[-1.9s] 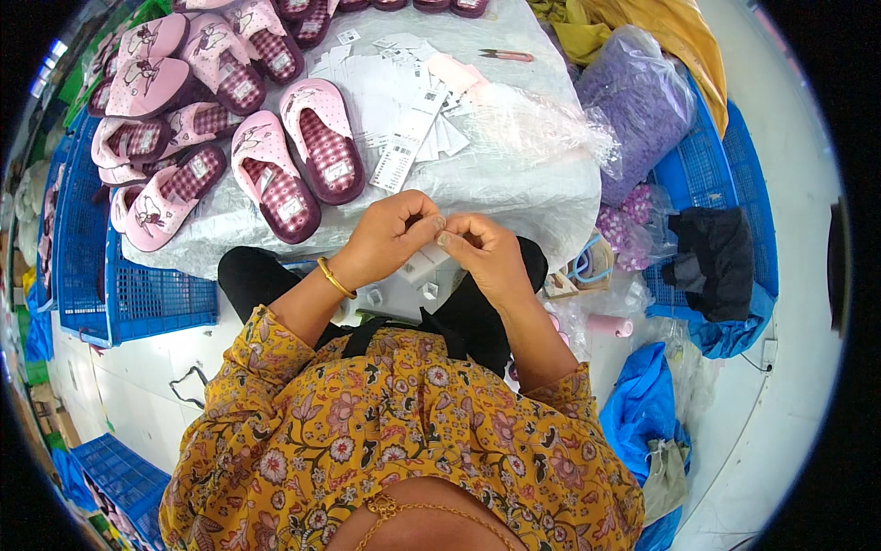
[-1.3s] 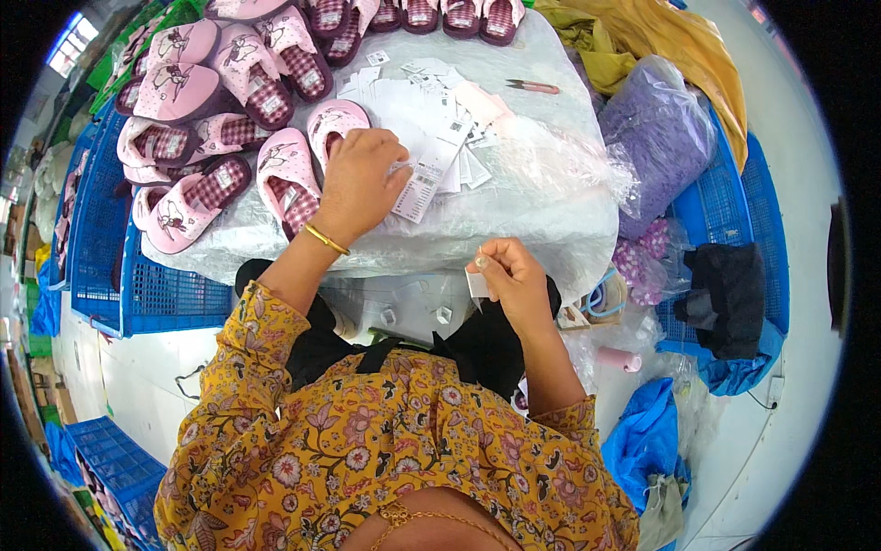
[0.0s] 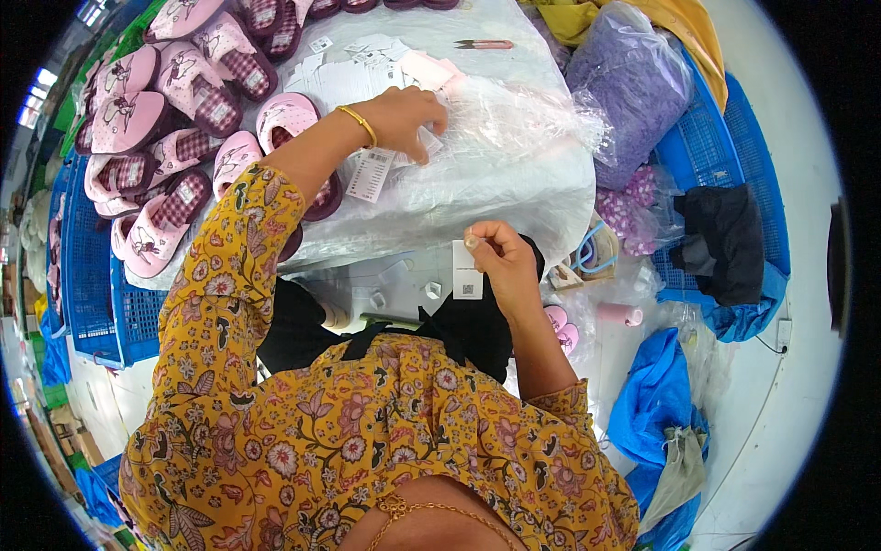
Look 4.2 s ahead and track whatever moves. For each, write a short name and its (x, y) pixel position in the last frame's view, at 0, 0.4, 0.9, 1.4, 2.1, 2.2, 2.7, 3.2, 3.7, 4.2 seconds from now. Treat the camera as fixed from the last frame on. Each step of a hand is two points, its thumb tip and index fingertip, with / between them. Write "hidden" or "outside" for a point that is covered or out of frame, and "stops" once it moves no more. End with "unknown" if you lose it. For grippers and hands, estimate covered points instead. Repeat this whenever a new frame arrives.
bunch of paper hang tags on a string: (467, 270) (466, 271) (507, 229) (521, 171) (538, 227) (534, 243) (472, 256) (403, 253) (416, 241) (418, 237)
clear plastic bag of tag strings: (523, 117) (526, 119) (536, 122) (525, 88) (512, 94) stops
white barcode tag: hidden hidden hidden hidden (430, 162) (427, 161) (417, 168) (400, 205) (388, 173) (398, 188)
left hand: (421, 148)/(431, 134) (447, 129)/(450, 104) (431, 168)/(448, 142) (410, 195)/(444, 178) (425, 206)/(423, 182) (416, 199)/(423, 175) (392, 196)/(401, 189) (373, 221)/(383, 205) (387, 184)/(383, 183) (393, 195)/(389, 190)
right hand: (467, 240)/(467, 237) (468, 240)/(468, 239) (516, 183)/(523, 178) (527, 112)/(526, 106) (550, 210)/(554, 204) (544, 215)/(549, 209) (478, 220)/(480, 214) (415, 194)/(417, 195) (414, 198)/(419, 189) (408, 199)/(419, 174)

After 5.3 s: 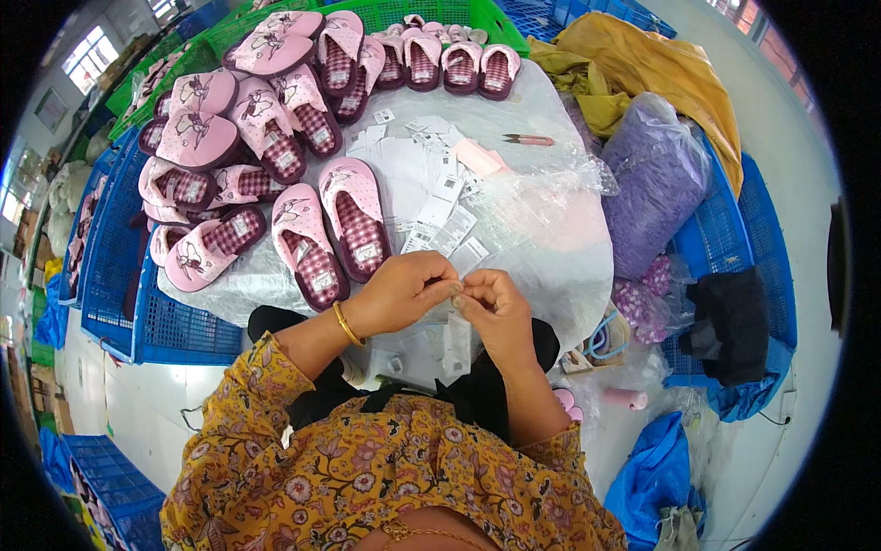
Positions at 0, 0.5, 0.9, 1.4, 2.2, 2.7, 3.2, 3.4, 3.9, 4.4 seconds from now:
bunch of paper hang tags on a string: (456, 344) (456, 331) (467, 312) (470, 324) (455, 332) (444, 330) (382, 346) (357, 342) (363, 334) (332, 321)
small square white tag: (384, 116) (387, 116) (384, 115) (446, 200) (450, 248) (433, 268) hidden hidden hidden hidden
left hand: (453, 288)/(448, 285) (375, 117)/(383, 106) (382, 112)/(379, 103) (440, 204)/(439, 194) (445, 252)/(444, 241) (430, 270)/(436, 262) (393, 275)/(395, 275) (371, 266)/(373, 263) (350, 216)/(348, 207) (344, 225)/(353, 220)
right hand: (457, 297)/(464, 283) (480, 309)/(480, 303) (490, 311)/(490, 305) (468, 242)/(481, 218) (459, 264)/(464, 240) (446, 276)/(450, 261) (409, 288)/(416, 274) (384, 278)/(386, 270) (364, 229)/(372, 220) (367, 247)/(373, 224)

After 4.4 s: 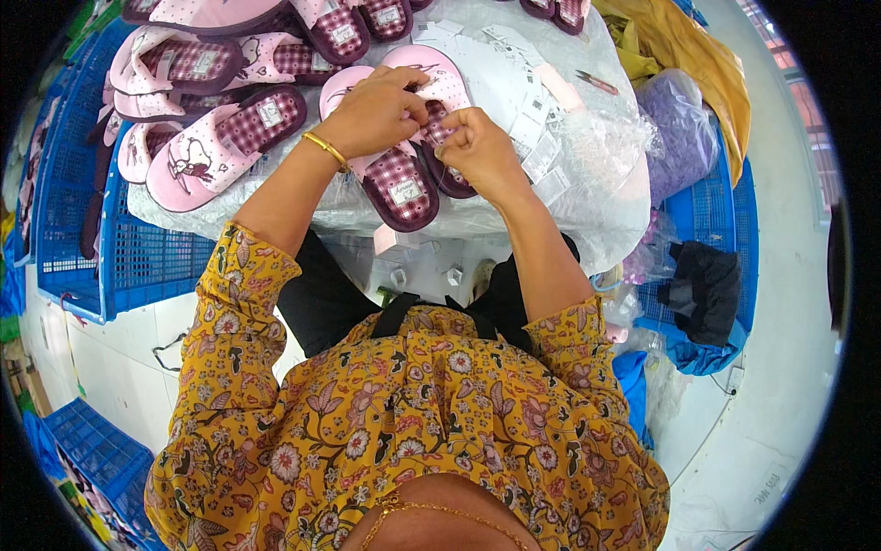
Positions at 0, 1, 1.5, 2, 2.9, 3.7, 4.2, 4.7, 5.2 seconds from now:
bunch of paper hang tags on a string: (385, 238) (396, 247) (406, 248) (416, 243) (417, 245) (418, 240) (469, 226) (457, 182) (458, 181)
pink slipper with plaid insole: (388, 165) (389, 168) (389, 169) (389, 157) (387, 164) (392, 155) (390, 154) (379, 145) (379, 145)
left hand: (412, 125)/(420, 120) (414, 120)/(416, 116) (421, 101)/(425, 92) (387, 146)/(402, 137) (397, 143)/(406, 130) (389, 97)/(386, 88) (394, 106)/(393, 100) (415, 131)/(418, 130) (428, 138)/(439, 125)
right hand: (440, 154)/(446, 129) (431, 140)/(438, 126) (435, 116)/(431, 112) (426, 158)/(429, 129) (421, 144)/(418, 126) (438, 236)/(453, 219) (475, 214)/(482, 202) (443, 145)/(444, 138) (446, 147)/(446, 132)

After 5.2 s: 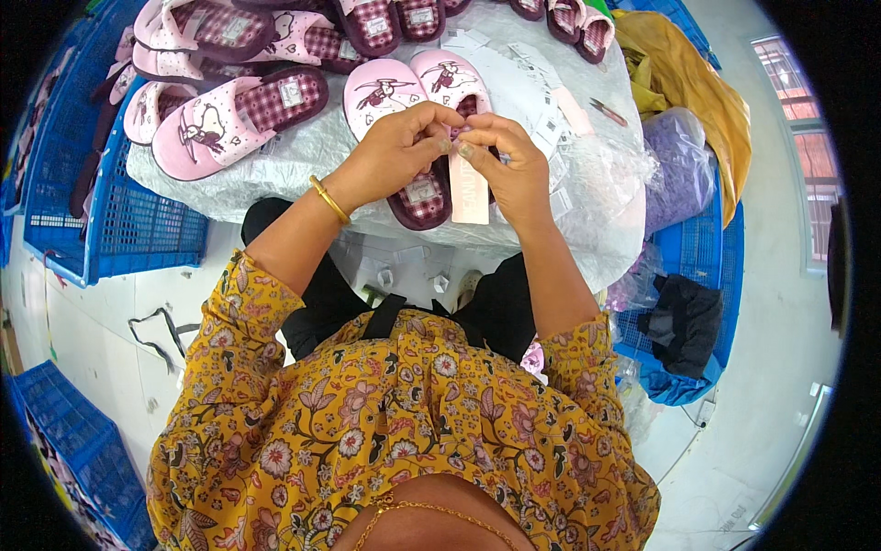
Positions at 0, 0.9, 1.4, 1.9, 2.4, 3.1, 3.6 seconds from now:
bunch of paper hang tags on a string: (469, 189) (469, 200) (469, 201) (471, 210) outside hidden hidden
pink slipper with plaid insole: (399, 142) (399, 142) (399, 142) (406, 136) outside hidden hidden
pink slipper with plaid insole: (460, 99) (460, 99) (460, 99) (474, 86) outside hidden hidden
left hand: (446, 142)/(458, 131) (443, 153)/(453, 134) (431, 138)/(435, 125) (351, 116)/(347, 111) (347, 126)/(343, 116) outside outside
right hand: (462, 153)/(464, 139) (455, 158)/(457, 150) (455, 158)/(460, 149) (439, 133)/(442, 96) outside (461, 60)/(459, 51) (503, 151)/(500, 144)

